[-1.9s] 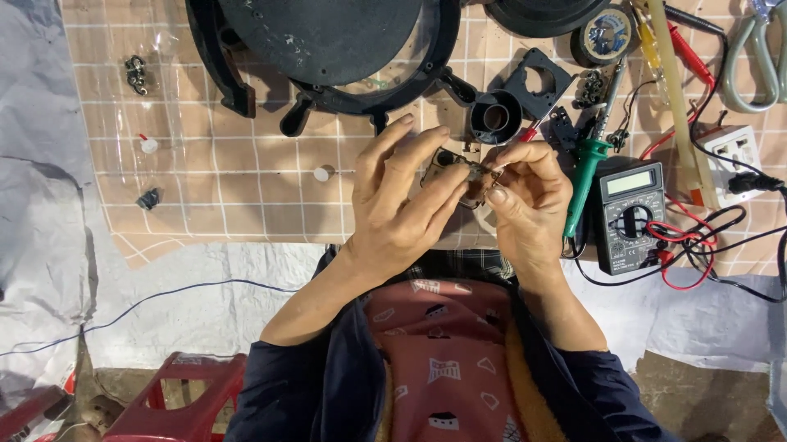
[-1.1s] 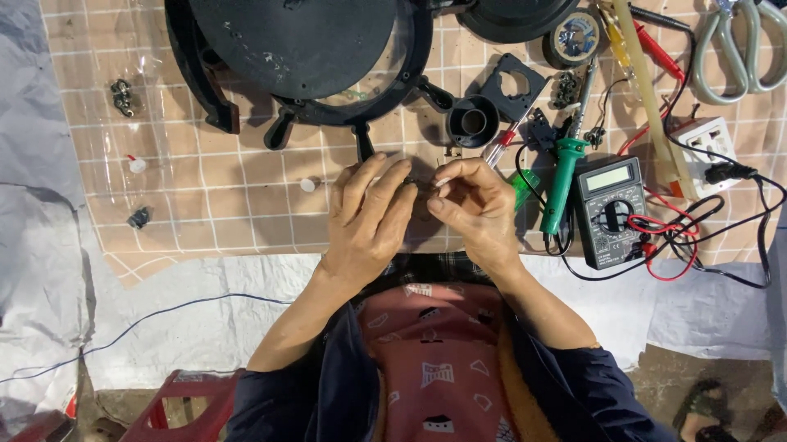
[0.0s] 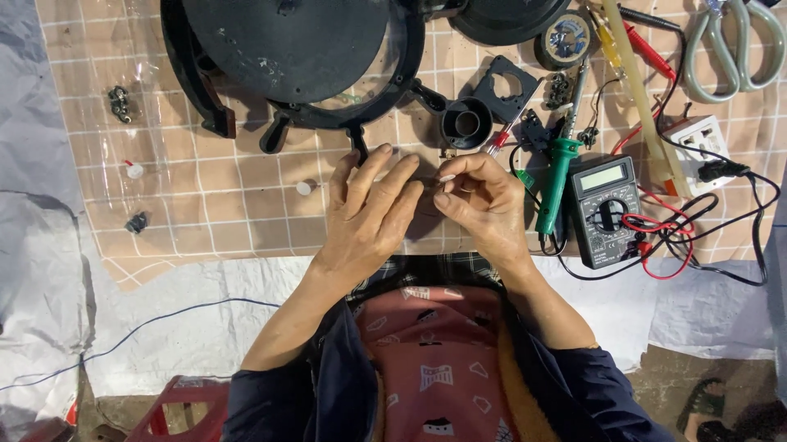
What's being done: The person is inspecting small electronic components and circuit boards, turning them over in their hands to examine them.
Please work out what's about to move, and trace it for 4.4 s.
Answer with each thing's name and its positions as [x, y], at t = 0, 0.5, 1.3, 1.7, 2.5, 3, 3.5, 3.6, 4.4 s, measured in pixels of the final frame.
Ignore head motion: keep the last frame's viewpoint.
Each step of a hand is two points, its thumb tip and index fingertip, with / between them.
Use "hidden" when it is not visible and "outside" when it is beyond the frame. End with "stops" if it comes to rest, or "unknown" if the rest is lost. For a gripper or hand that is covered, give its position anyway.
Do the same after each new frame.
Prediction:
translucent brownish mechanism plate: [428, 189] [434, 179] [432, 184] [438, 186] [425, 175] [426, 176] [449, 171] [462, 169] [466, 157]
small slotted metal piece: hidden hidden hidden hidden hidden [388, 158] [369, 156] [339, 145] hidden
left hand: [416, 188]/[420, 184] [408, 184]/[414, 178] [433, 190]/[433, 187] [427, 181]/[429, 179] [384, 172]/[390, 168] [390, 169]/[385, 161] [366, 162]/[362, 152] [337, 155]/[334, 147] [370, 158]/[365, 153]
right hand: [431, 194]/[444, 169] [459, 181]/[464, 163] [465, 190]/[476, 169] [454, 194]/[469, 173] [444, 174]/[452, 155] [461, 167]/[462, 151] [483, 166]/[487, 147] [501, 165]/[507, 146] [503, 159]/[517, 142]

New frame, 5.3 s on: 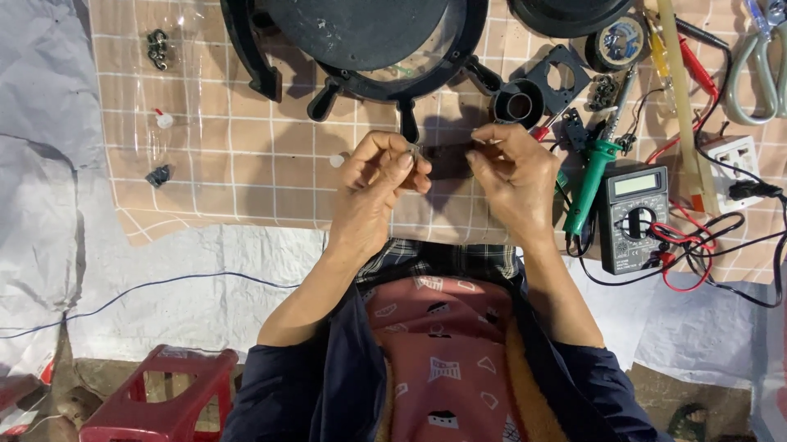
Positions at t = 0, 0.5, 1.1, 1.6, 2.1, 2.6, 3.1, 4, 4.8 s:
translucent brownish mechanism plate: [453, 160] [462, 172] [510, 161] [522, 157] [545, 151] [543, 161] [523, 162] [496, 196] [507, 195]
small slotted metal piece: [416, 151] [425, 161] [437, 161] [443, 169] [400, 135] hidden hidden [442, 146] [442, 146]
left hand: [411, 157]/[409, 150] [423, 165]/[423, 145] [433, 158]/[432, 150] [435, 161]/[435, 150] [401, 141]/[394, 132] [471, 138]/[467, 147] [469, 171]/[466, 152] [474, 198]/[472, 178] [493, 192]/[510, 180]
right hand: [472, 153]/[477, 133] [501, 158]/[506, 141] [548, 152]/[554, 142] [559, 150]/[564, 141] [583, 152]/[593, 147] [586, 160]/[592, 153] [563, 163]/[569, 156] [530, 205]/[537, 180] [543, 202]/[544, 176]

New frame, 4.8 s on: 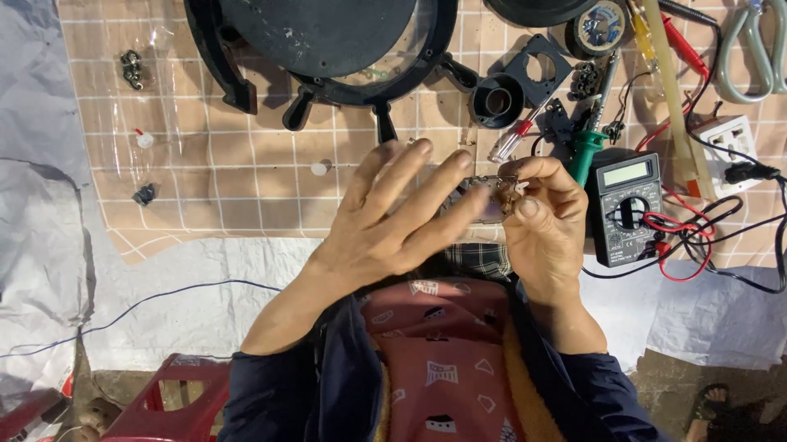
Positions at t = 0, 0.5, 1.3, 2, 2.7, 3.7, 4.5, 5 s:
translucent brownish mechanism plate: [483, 196] [461, 185] [476, 204] [478, 206] [469, 213] [433, 175] [416, 178] [401, 170]
left hand: [470, 193]/[483, 182] [444, 205]/[452, 204] [467, 220]/[469, 205] [467, 221]/[459, 225] [469, 200]/[470, 201] [445, 193]/[446, 182] [420, 192]/[418, 189] [408, 188]/[404, 181]
right hand: [519, 203]/[521, 175] [515, 238]/[509, 236] [506, 254]/[501, 260] [500, 251]/[498, 258] [497, 238]/[496, 247] [451, 215]/[445, 212] [436, 217]/[435, 211] [424, 214]/[427, 210]

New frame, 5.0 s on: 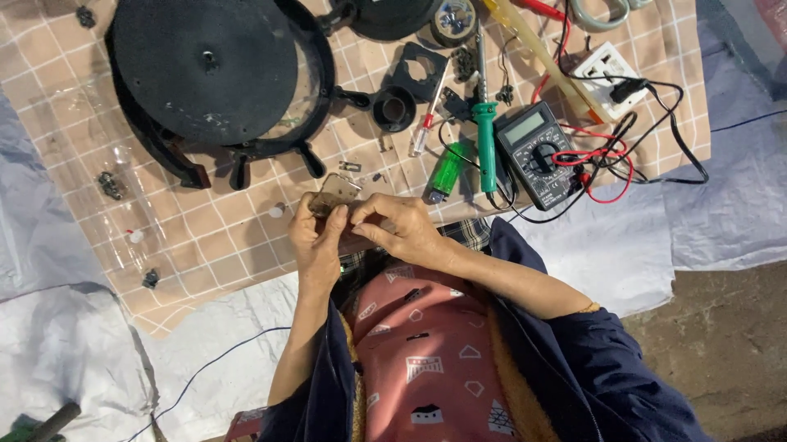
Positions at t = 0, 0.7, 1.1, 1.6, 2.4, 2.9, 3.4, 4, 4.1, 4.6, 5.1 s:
translucent brownish mechanism plate: [334, 194] [348, 185] [379, 175] [387, 174] [383, 178] [384, 181] [381, 184] [380, 194] [376, 193] stops
left hand: [345, 207]/[341, 202] [360, 197]/[354, 196] [390, 200]/[383, 183] [400, 210]/[388, 186] [394, 203]/[379, 180] [396, 209]/[381, 187] [392, 213]/[378, 191] [385, 205]/[377, 188] [378, 197]/[377, 183] [377, 212]/[371, 201] [376, 207]/[373, 192]
right hand: [354, 225]/[355, 220] [364, 218]/[360, 213] [402, 215]/[403, 201] [420, 208]/[422, 197] [416, 207]/[417, 196] [414, 211]/[416, 199] [416, 212]/[418, 204] [410, 210]/[412, 199] [413, 206]/[411, 199] [413, 212]/[412, 201] [415, 214]/[417, 205]

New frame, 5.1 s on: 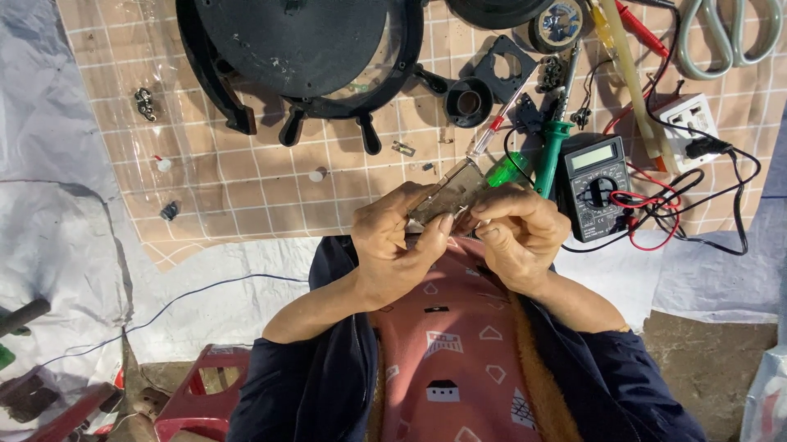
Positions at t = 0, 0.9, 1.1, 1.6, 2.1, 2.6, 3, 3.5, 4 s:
left hand: [445, 209]/[449, 195] [447, 210]/[447, 199] [447, 209]/[447, 203] [443, 198]/[450, 194] [444, 196]/[443, 192] [444, 209]/[444, 196] [431, 214]/[437, 199] [423, 220]/[435, 199] [420, 222]/[436, 208]
right hand: [479, 225]/[480, 214] [478, 226]/[476, 215] [477, 226]/[478, 216] [466, 215]/[470, 216] [470, 209]/[464, 205] [455, 225]/[455, 222] [459, 228]/[460, 226] [469, 223]/[470, 217] [475, 216]/[476, 201]

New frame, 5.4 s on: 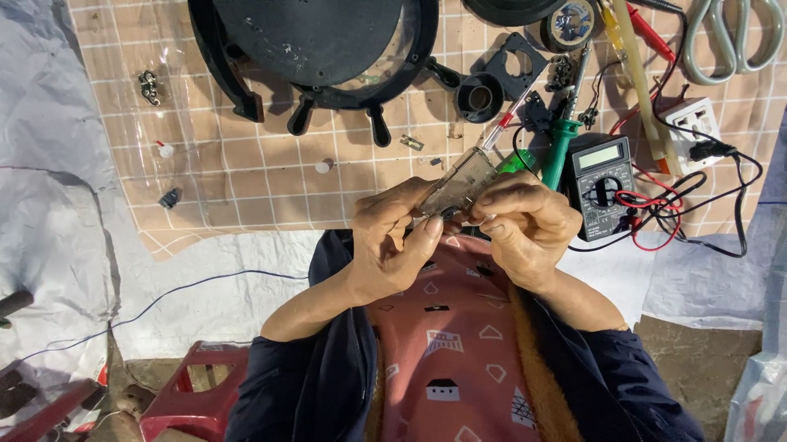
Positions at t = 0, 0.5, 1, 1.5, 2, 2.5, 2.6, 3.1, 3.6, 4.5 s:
translucent brownish mechanism plate: [457, 184] [457, 187] [455, 193] [448, 189] [447, 190] [446, 189] [446, 188] [435, 178] [313, 135] [369, 166]
left hand: [433, 219]/[442, 195] [434, 221]/[445, 199] [449, 211]/[452, 193] [443, 206]/[442, 194] [447, 203]/[447, 197] [444, 207]/[444, 200] [444, 204]/[447, 198] [425, 202]/[427, 202] [322, 155]/[322, 140] [353, 176]/[360, 173]
right hand: [484, 220]/[485, 210] [482, 221]/[484, 211] [479, 228]/[481, 216] [476, 225]/[478, 213] [474, 223]/[477, 212] [474, 220]/[477, 209] [474, 222]/[477, 211] [487, 214]/[486, 201] [507, 182]/[504, 175] [491, 169]/[490, 161]

